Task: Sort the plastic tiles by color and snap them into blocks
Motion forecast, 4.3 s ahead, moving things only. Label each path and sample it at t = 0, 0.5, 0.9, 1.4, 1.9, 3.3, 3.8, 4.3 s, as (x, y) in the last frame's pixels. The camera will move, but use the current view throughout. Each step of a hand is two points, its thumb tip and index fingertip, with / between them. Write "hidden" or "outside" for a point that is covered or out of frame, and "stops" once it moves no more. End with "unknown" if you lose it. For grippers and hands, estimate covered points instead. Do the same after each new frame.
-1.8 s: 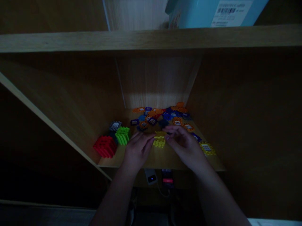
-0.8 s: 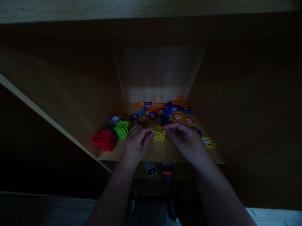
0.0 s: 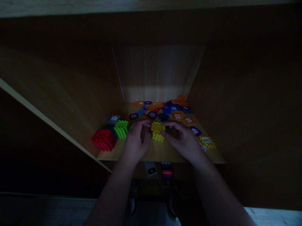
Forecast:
left hand: (147, 131)/(150, 123) (149, 131)/(153, 126) (153, 133)/(157, 131) (155, 134)/(158, 129) (156, 137)/(154, 121) (154, 134)/(153, 124) (153, 133)/(153, 126) (154, 133)/(155, 127)
right hand: (162, 132)/(162, 126) (164, 133)/(164, 126) (165, 130)/(163, 130) (162, 133)/(163, 128) (164, 133)/(164, 128) (154, 106)/(151, 105) (153, 108)/(152, 103) (147, 105)/(148, 102)

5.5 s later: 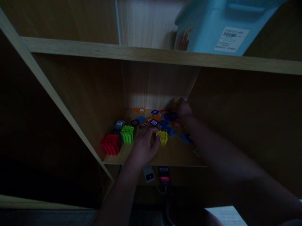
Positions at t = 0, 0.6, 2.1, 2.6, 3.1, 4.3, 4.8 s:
plain yellow tile: hidden (170, 135) (165, 134) stops
dark teal tile with window sticker: hidden hidden hidden (201, 152) (201, 152) hidden (183, 134)
left hand: (157, 136)/(158, 134) (160, 143)/(168, 135) (158, 138)/(162, 137) (155, 136)/(157, 130) (156, 141)/(158, 128) stops

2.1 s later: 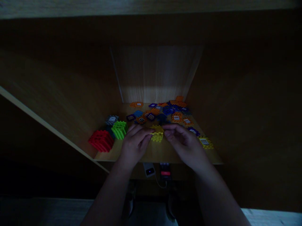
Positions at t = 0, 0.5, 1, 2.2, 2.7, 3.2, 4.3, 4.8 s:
yellow tile with window sticker: (205, 143) (205, 143) (205, 143) (205, 143) (205, 143) (195, 143) (172, 134) (167, 122)
dark teal tile with window sticker: hidden (200, 148) (200, 148) hidden (181, 128) (180, 128) hidden hidden
left hand: (151, 134)/(155, 133) (148, 132)/(150, 124) stops
right hand: (165, 132)/(162, 130) (162, 134)/(164, 129) (161, 134)/(163, 126) (193, 131)/(193, 131) (174, 138)/(172, 132) (195, 148)/(192, 147) (177, 139)/(175, 133) (170, 130)/(174, 123)

